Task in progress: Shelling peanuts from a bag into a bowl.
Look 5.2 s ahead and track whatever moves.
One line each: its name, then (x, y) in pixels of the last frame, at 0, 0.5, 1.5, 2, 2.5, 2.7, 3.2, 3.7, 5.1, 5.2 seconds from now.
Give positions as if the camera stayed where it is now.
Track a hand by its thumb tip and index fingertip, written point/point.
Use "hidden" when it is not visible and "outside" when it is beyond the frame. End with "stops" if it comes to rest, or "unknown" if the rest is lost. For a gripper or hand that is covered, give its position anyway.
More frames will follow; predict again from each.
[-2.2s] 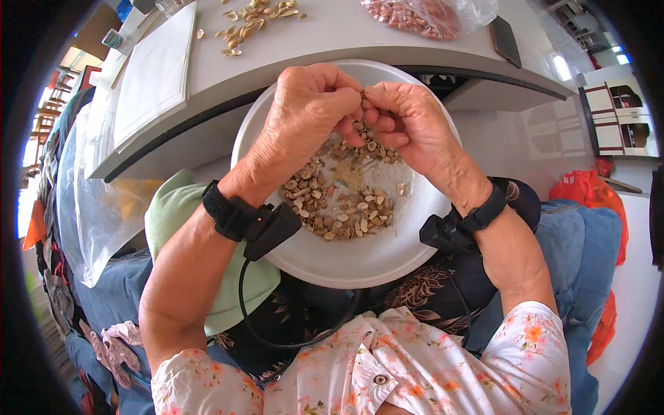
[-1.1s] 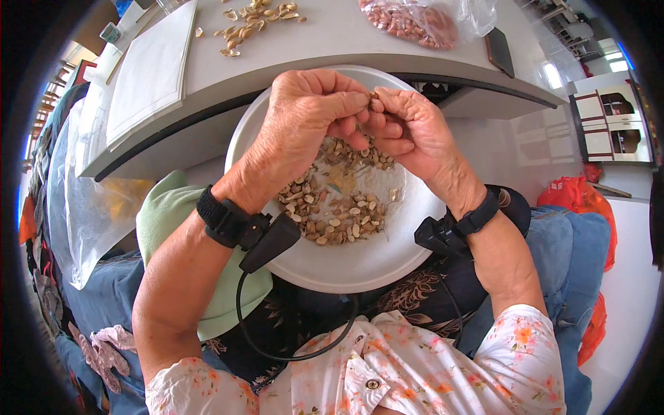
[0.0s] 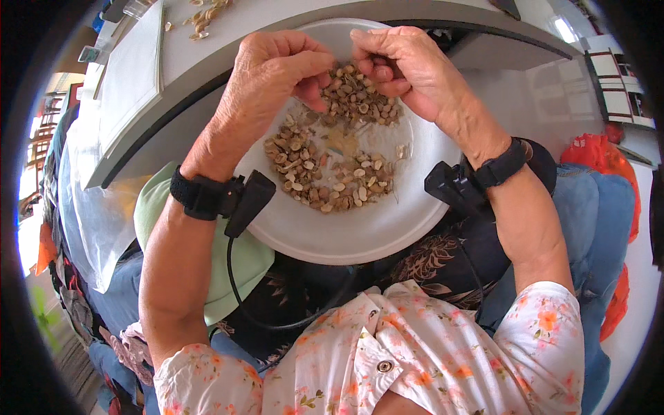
tan peanut pod: hidden hidden hidden hidden hidden hidden (345, 100) (340, 85) hidden hidden
left hand: (330, 58)/(333, 65) (298, 130)/(302, 129) (306, 123)/(317, 121) (322, 113)/(315, 107) (323, 118)/(314, 113) (320, 114)/(315, 115) (341, 88)/(345, 90) (341, 78)/(341, 81) (321, 84)/(320, 87) (320, 90)/(318, 92)
right hand: (357, 33)/(368, 64) (406, 19)/(408, 39) (403, 16)/(406, 40) (396, 19)/(401, 44) (395, 23)/(397, 47) (395, 23)/(397, 47) (372, 27)/(378, 49) (364, 33)/(373, 55) (354, 55)/(356, 65) (354, 53)/(357, 63)

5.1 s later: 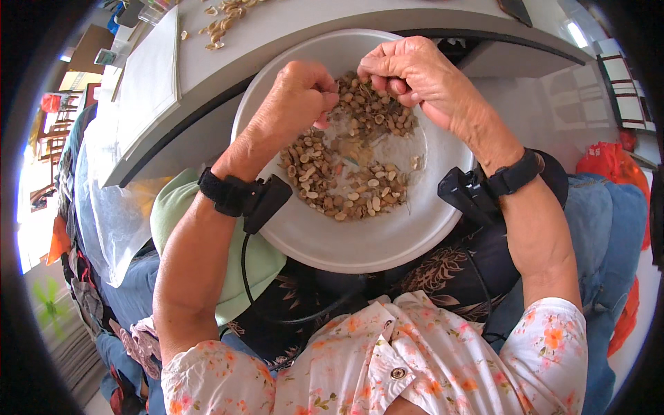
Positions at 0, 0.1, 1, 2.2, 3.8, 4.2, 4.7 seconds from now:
left hand: (333, 96)/(332, 99) (333, 102)/(331, 104) (337, 100)/(334, 95) (342, 62)/(354, 64) (354, 67)/(364, 69) (353, 79)/(357, 88) (351, 78)/(359, 84)
right hand: (363, 69)/(366, 77) (363, 66)/(368, 76) (369, 55)/(369, 69) (367, 63)/(370, 72) (361, 56)/(364, 67) (352, 67)/(363, 78) (355, 58)/(367, 72)

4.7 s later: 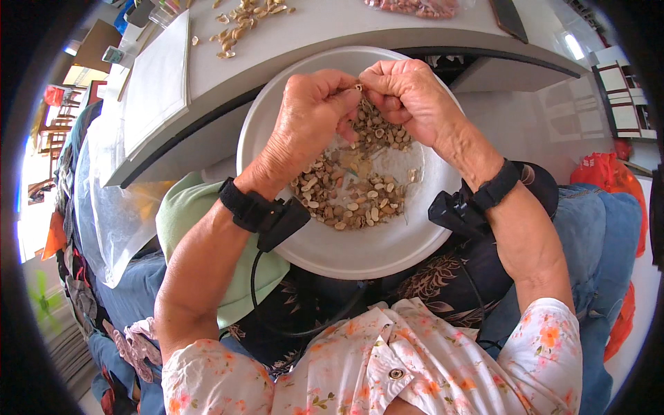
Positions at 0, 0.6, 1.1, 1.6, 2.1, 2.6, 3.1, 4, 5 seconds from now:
tan peanut pod: (359, 88) (343, 73) (344, 78) (350, 91) (350, 88) (350, 94) (346, 102) (344, 81) hidden
left hand: (357, 94)/(364, 100) (342, 77)/(350, 72) (342, 82)/(349, 76) (348, 98)/(357, 94) (350, 90)/(357, 93) (350, 93)/(356, 96) (345, 88)/(351, 95) (338, 76)/(344, 74) (348, 109)/(357, 97)
right hand: (361, 76)/(371, 89) (346, 155)/(354, 162) (344, 99)/(347, 105) (342, 101)/(346, 102) (350, 79)/(356, 105) (355, 87)/(349, 104) (353, 93)/(344, 104) (357, 80)/(352, 83) (362, 83)/(352, 89)

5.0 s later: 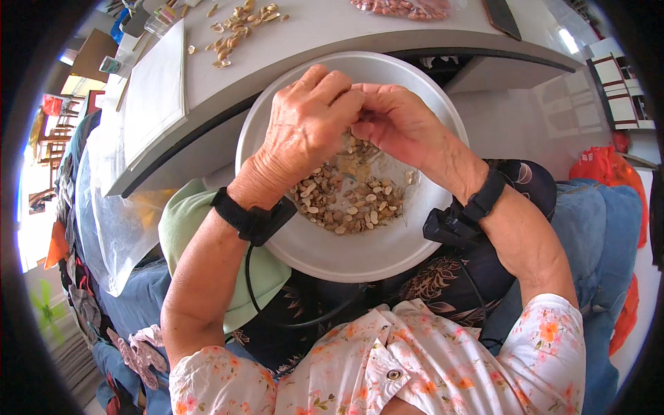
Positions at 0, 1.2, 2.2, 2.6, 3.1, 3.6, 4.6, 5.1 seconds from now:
tan peanut pod: hidden (341, 93) (341, 92) (346, 86) (353, 79) (347, 82) hidden hidden
left hand: (344, 114)/(353, 102) (325, 85)/(327, 79) (340, 91)/(344, 91) (346, 89)/(346, 94) (343, 81)/(352, 82) (338, 80)/(340, 81) (304, 150)/(311, 148) (324, 124)/(324, 117)
right hand: (357, 88)/(348, 95) (353, 89)/(340, 91) (346, 89)/(347, 100) (345, 88)/(348, 102) (357, 70)/(354, 84) (353, 79)/(343, 88) (412, 59)/(402, 62) (404, 67)/(394, 67)

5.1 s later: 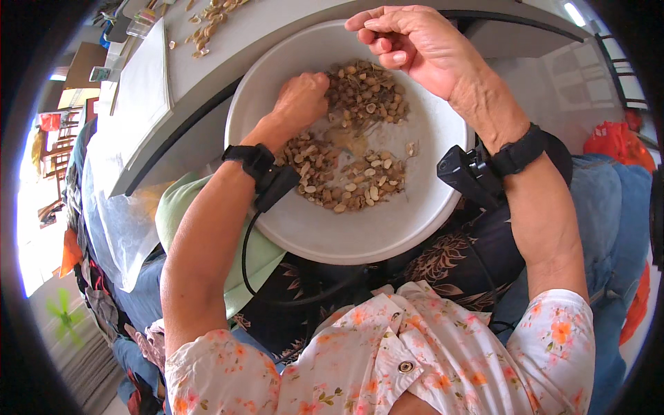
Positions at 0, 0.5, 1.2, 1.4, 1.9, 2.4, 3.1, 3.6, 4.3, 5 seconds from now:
left hand: (317, 100)/(317, 92) (320, 71)/(326, 76) (313, 49)/(325, 47) (314, 51)/(325, 43) (317, 54)/(319, 45) (325, 55)/(326, 47) (319, 52)/(327, 44) (324, 63)/(332, 61) (322, 61)/(334, 62) (312, 47)/(327, 52)
right hand: (390, 30)/(379, 31) (372, 30)/(351, 36) (341, 46)/(342, 56) (340, 46)/(339, 52) (328, 49)/(327, 49) (335, 49)/(333, 56) (334, 50)/(332, 58) (329, 66)/(333, 71) (327, 64)/(338, 68) (335, 57)/(334, 62)

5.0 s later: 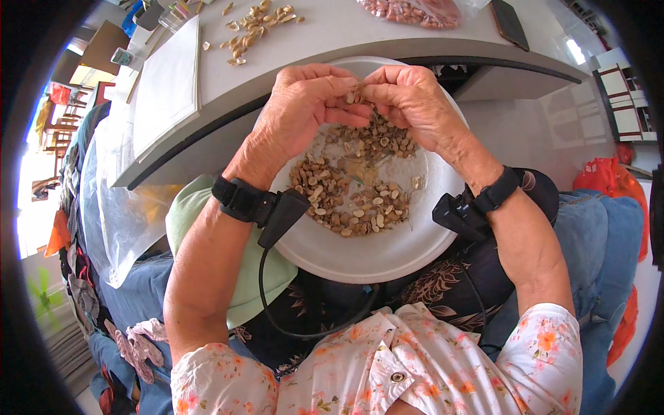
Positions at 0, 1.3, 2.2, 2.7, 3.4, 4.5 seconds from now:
left hand: (349, 80)/(360, 86) (324, 127)/(324, 121) (342, 101)/(346, 104) (347, 91)/(350, 92) (355, 98)/(351, 96) (354, 115)/(353, 114)
right hand: (367, 92)/(364, 96) (416, 61)/(417, 73) (383, 74)/(383, 82) (365, 91)/(364, 94) (361, 92)/(359, 94) (376, 80)/(372, 91)

